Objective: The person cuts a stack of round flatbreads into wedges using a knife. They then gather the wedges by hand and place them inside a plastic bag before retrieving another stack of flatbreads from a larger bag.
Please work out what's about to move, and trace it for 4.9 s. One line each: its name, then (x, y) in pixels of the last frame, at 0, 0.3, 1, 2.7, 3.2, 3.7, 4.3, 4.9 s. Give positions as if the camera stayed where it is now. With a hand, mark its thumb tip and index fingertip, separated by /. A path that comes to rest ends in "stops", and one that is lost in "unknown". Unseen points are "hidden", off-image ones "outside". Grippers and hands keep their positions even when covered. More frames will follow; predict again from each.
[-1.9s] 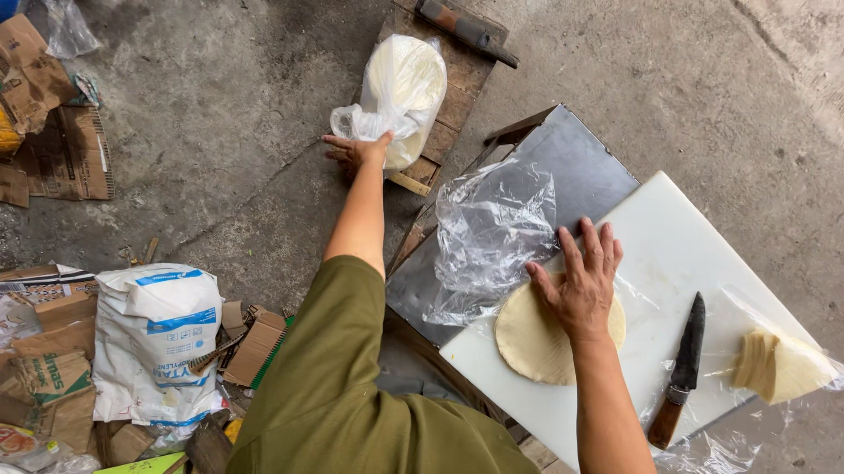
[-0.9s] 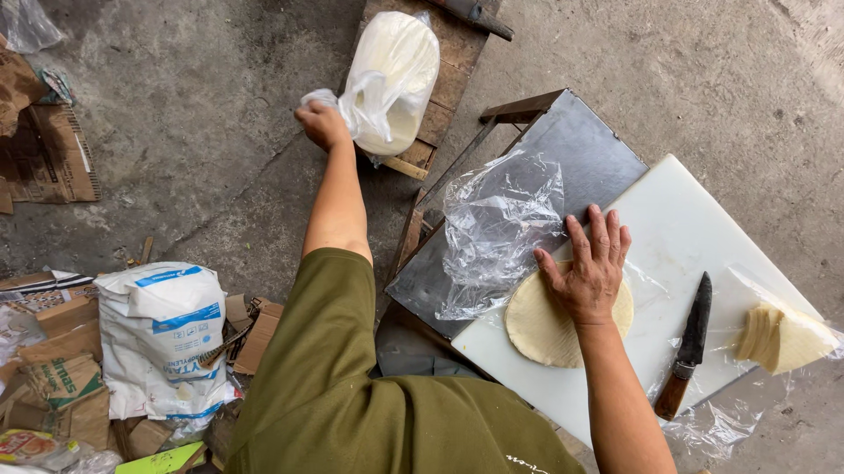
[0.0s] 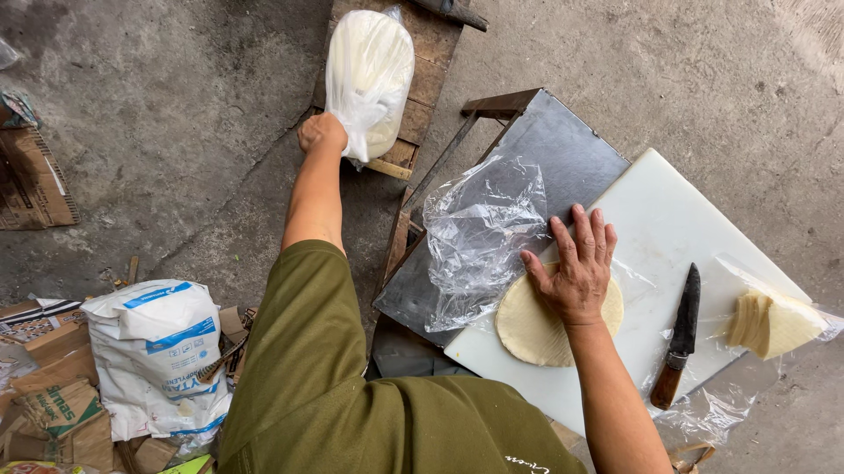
large translucent plastic bag of flatbreads: (368, 84) (367, 84) (368, 85) (387, 87) (390, 86) (389, 102) (395, 84) (395, 84)
plastic-wrapped stack of flatbreads: hidden hidden hidden hidden hidden (401, 66) (382, 178) (540, 300)
left hand: (331, 130)/(328, 132) (318, 111)/(314, 114) (372, 117)/(361, 110) (386, 62)/(374, 51) (390, 53)/(377, 40) (400, 78)/(387, 64) (378, 185)/(352, 164) (492, 245)/(488, 208)
right hand: (524, 251)/(555, 219) (525, 252)/(556, 220) (541, 258)/(571, 226) unknown

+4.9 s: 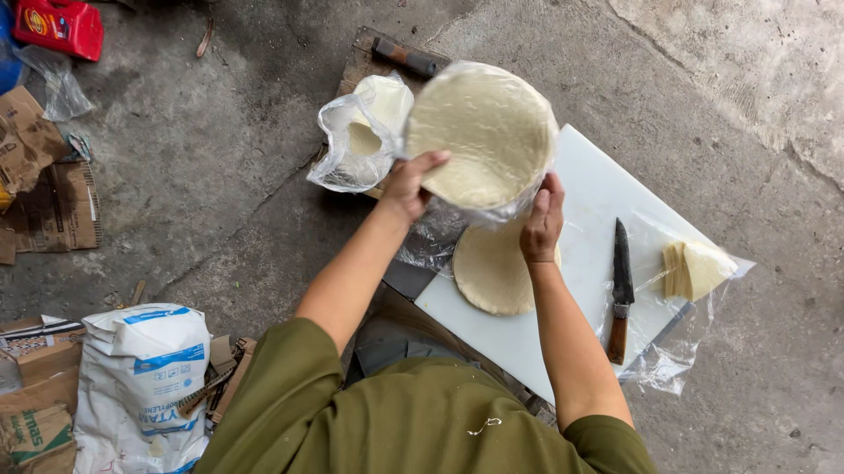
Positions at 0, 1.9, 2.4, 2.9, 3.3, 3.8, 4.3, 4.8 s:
large translucent plastic bag of flatbreads: (361, 134) (385, 168) (372, 135) (388, 147) stops
unwrapped stack of round flatbreads: (504, 266) (504, 266) (504, 266) (504, 266) (504, 266) (526, 258) (530, 253) (547, 292)
plastic-wrapped stack of flatbreads: (480, 137) hidden (532, 165) (527, 208) (537, 198) stops
plastic-wrapped stack of flatbreads: hidden (394, 125) (373, 97) (498, 126) (515, 153) (532, 156) stops
left hand: (446, 157)/(444, 145) (382, 158)/(383, 153) (342, 171)/(345, 156) (457, 139)/(449, 123) (489, 148)/(457, 130) (484, 256)/(476, 221) (485, 241)/(480, 227) (503, 271)/(499, 260)

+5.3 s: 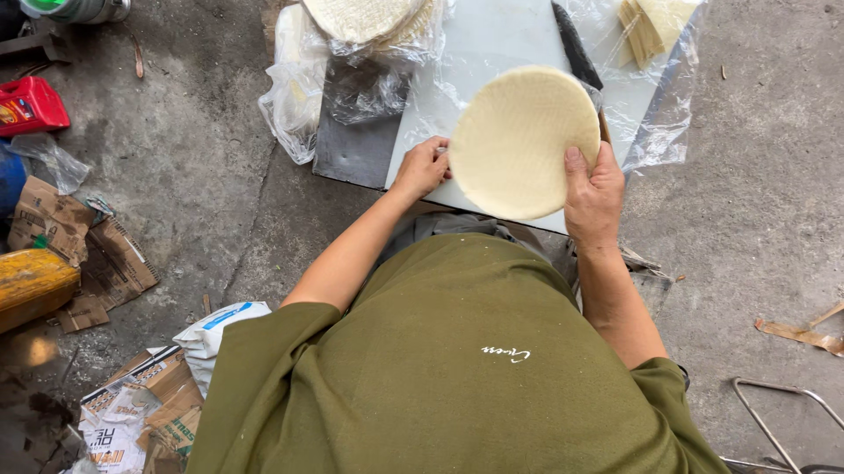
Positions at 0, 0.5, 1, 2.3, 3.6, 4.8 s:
unwrapped stack of round flatbreads: (524, 144) (494, 136) (487, 129) (474, 163) (476, 179) (486, 178)
left hand: (451, 151)/(451, 144) (437, 157)/(434, 139) (439, 138)/(446, 136) (468, 145)/(483, 126) (463, 171)/(478, 121) (479, 166)/(495, 122)
right hand: (571, 146)/(569, 137) (531, 141)/(529, 133) (521, 133)/(541, 113) (513, 143)/(507, 109) (519, 156)/(521, 124) (530, 161)/(527, 133)

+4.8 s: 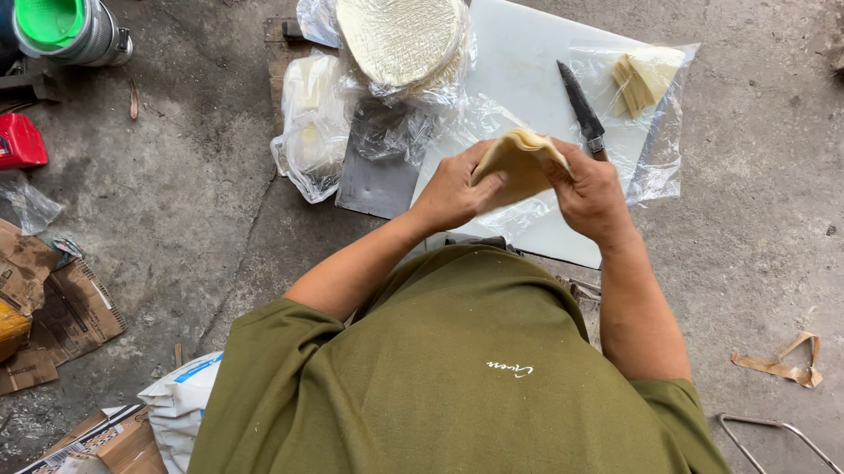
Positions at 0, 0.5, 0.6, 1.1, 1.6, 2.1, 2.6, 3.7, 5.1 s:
unwrapped stack of round flatbreads: (518, 165) (505, 160) (523, 163) (513, 165) (523, 166) (523, 158) (533, 154) (531, 145) (528, 141)
left hand: (497, 174)/(511, 135) (506, 166)/(518, 117) (507, 167)/(522, 119) (505, 170)/(522, 120) (507, 157)/(527, 115) (525, 157)/(534, 117) (505, 156)/(531, 113) (517, 151)/(532, 106) (506, 156)/(522, 101)
right hand: (543, 169)/(540, 145) (524, 165)/(548, 122) (526, 157)/(556, 114) (533, 161)/(561, 119) (554, 160)/(549, 132) (542, 157)/(567, 120) (557, 145)/(557, 107) (548, 137)/(565, 91) (539, 142)/(555, 106)

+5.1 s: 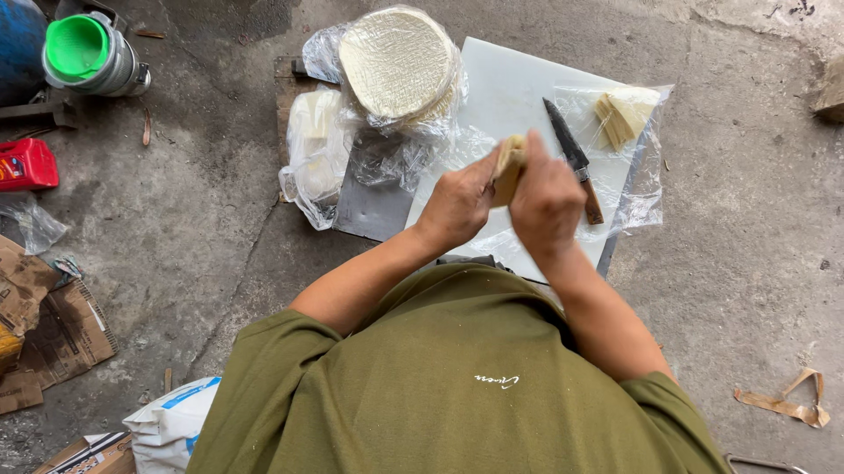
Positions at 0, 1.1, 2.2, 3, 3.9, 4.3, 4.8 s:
unwrapped stack of round flatbreads: (509, 169) (517, 170) (500, 159) (521, 168) (525, 172) (533, 168) (522, 170)
left hand: (491, 184)/(503, 135) (493, 179)/(505, 124) (491, 152)/(498, 116) (497, 180)/(517, 140) (510, 181)/(532, 133) (511, 175)/(532, 132) (499, 162)/(507, 129)
right hand: (518, 168)/(530, 136) (521, 162)/(533, 128) (519, 165)/(517, 138) (535, 168)/(541, 129) (537, 181)/(561, 141) (534, 173)/(566, 128) (556, 163)/(558, 138)

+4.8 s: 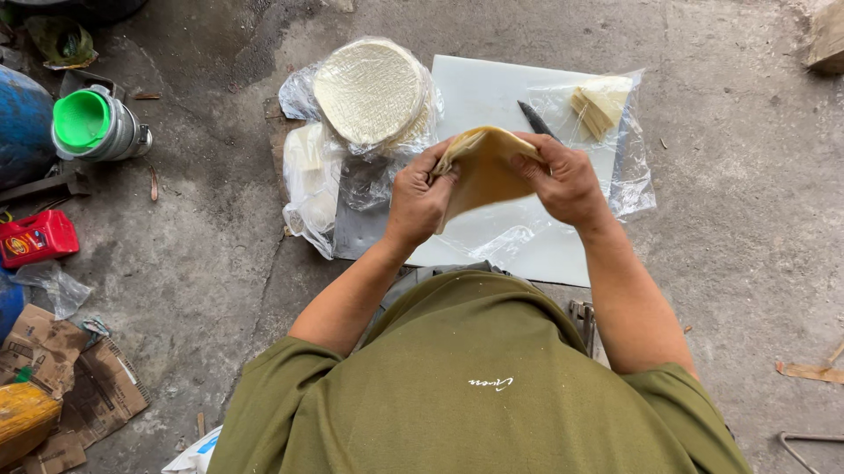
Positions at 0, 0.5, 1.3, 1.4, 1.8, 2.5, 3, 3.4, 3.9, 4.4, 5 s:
unwrapped stack of round flatbreads: (485, 170) (480, 172) (488, 165) (486, 160) (484, 164) (482, 164) (491, 175) (495, 172) (495, 165) (515, 172) (513, 181)
left hand: (460, 166)/(461, 134) (474, 169)/(475, 131) (465, 171)/(470, 137) (463, 163)/(463, 130) (477, 157)/(479, 121) (488, 166)/(492, 124) (480, 170)/(498, 130) (465, 164)/(482, 131) (490, 161)/(503, 127) (499, 183)/(518, 139) (497, 167)/(502, 145)
right hand: (517, 157)/(515, 133) (492, 177)/(497, 142) (518, 153)/(514, 122) (520, 154)/(515, 135) (505, 156)/(505, 133) (498, 176)/(505, 146) (507, 168)/(516, 137) (526, 159)/(527, 124) (521, 163)/(531, 129) (519, 165)/(550, 124) (551, 154)/(549, 129)

